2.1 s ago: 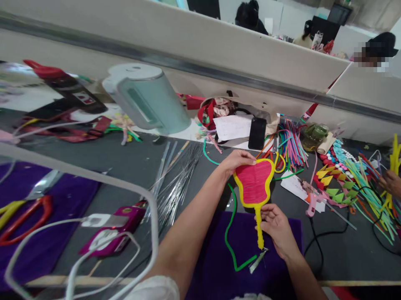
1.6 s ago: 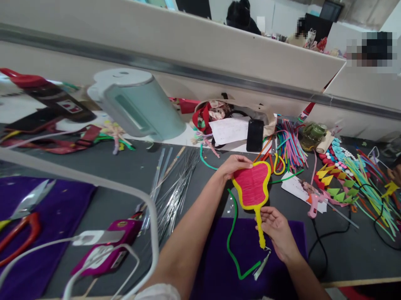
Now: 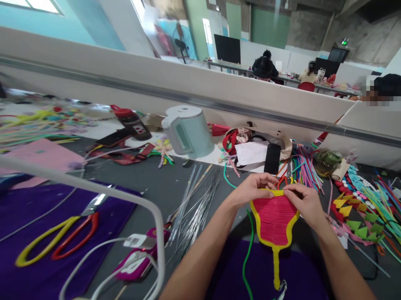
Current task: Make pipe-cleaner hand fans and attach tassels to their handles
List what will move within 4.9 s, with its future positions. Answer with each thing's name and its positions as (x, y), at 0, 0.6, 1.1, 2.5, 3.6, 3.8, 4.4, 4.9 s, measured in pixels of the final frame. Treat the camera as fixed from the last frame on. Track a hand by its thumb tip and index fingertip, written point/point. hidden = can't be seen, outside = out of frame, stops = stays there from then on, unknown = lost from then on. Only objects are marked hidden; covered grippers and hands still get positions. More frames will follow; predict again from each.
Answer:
red and yellow pipe-cleaner fan with white tassel: (274, 221) (275, 223) (276, 220) (283, 226) (287, 233) stops
left hand: (276, 197)/(279, 185) (223, 178)/(224, 179) (229, 172)/(229, 171) (273, 194)/(283, 200) (286, 204)/(289, 207) (285, 202)/(287, 208) (282, 201)/(283, 210) (286, 203)/(286, 212)
right hand: (286, 191)/(282, 192) (287, 195)/(283, 194) (289, 194)/(285, 194) (298, 200)/(292, 200) (306, 209)/(300, 211) (306, 209)/(300, 211) (305, 210)/(299, 211) (304, 209)/(302, 213)

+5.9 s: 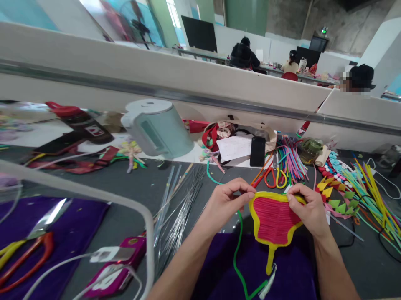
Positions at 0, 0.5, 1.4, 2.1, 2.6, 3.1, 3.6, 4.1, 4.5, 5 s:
left hand: (256, 195)/(256, 196) (257, 191)/(254, 193) (257, 197)/(256, 196) (259, 205)/(258, 201) (261, 214)/(258, 210) (259, 210)/(257, 206) (260, 212)/(259, 208) (262, 214)/(260, 208) stops
right hand: (290, 198)/(289, 202) (291, 199)/(290, 202) (293, 197)/(293, 202) (297, 197)/(296, 201) stops

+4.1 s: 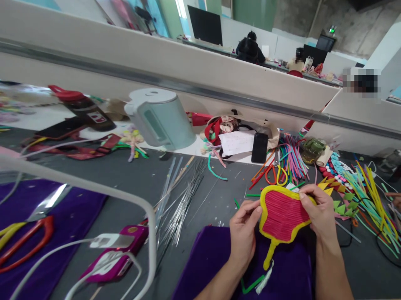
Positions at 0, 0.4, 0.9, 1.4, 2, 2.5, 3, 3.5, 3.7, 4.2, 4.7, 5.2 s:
left hand: (263, 210)/(261, 204) (263, 209)/(261, 203) (263, 211)/(261, 206) (264, 219)/(263, 203) (260, 220)/(265, 208) (260, 224)/(266, 207) (257, 223)/(266, 214) (259, 223)/(268, 218) (260, 224)/(266, 218) (260, 221)/(265, 213) (257, 221)/(262, 214) (260, 221)/(264, 214)

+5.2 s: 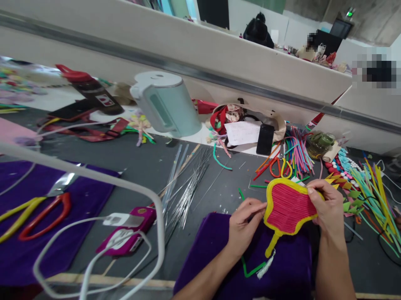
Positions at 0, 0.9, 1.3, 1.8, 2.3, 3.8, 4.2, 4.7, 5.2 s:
left hand: (264, 212)/(269, 206) (263, 212)/(269, 210) (265, 211)/(266, 208) (264, 212)/(271, 208) (264, 215)/(267, 212) (266, 203)/(269, 201) (266, 206)/(270, 204) (265, 206)/(268, 204) (265, 212)/(271, 205)

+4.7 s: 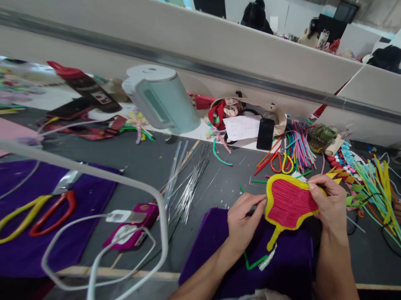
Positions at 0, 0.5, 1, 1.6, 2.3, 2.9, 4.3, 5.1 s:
left hand: (264, 202)/(268, 200) (265, 208)/(271, 201) (265, 214)/(271, 204) (261, 219)/(269, 210) (261, 215)/(266, 204) (262, 218)/(270, 204) (269, 222)/(268, 213) (273, 223)/(269, 218)

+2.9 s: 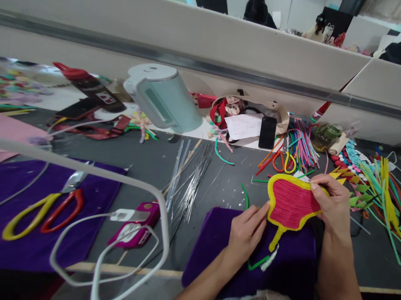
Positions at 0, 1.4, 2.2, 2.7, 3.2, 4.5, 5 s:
left hand: (264, 218)/(271, 205) (271, 222)/(270, 214) (275, 224)/(271, 218) (279, 227)/(273, 219) (278, 223)/(274, 219) (288, 238)/(283, 220) (285, 237)/(283, 228)
right hand: (312, 185)/(311, 187) (313, 185)/(312, 188) (315, 186)/(314, 189) (315, 185)/(314, 188) (314, 185)/(314, 188) (318, 180)/(317, 182) (318, 181)/(317, 183)

